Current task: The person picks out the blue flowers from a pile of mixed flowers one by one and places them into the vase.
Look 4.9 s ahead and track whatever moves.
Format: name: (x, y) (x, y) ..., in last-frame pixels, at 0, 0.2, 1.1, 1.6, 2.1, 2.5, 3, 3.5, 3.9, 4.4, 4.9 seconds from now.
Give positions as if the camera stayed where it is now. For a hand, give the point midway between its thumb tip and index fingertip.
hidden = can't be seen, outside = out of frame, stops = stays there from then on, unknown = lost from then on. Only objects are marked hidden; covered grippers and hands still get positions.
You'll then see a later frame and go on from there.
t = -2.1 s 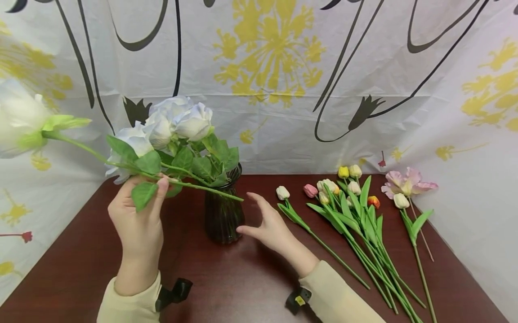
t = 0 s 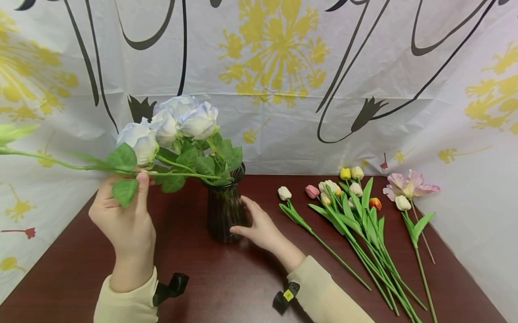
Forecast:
pale blue rose with leafy stem: (86, 167) (95, 166) (123, 159) (135, 158) (156, 152) (169, 150) (177, 148) (186, 149) (191, 149) stops
left hand: (148, 170) (153, 172) (182, 174) (193, 177) (206, 181) (211, 181) (212, 181) (214, 184) (211, 184) (207, 180) unknown

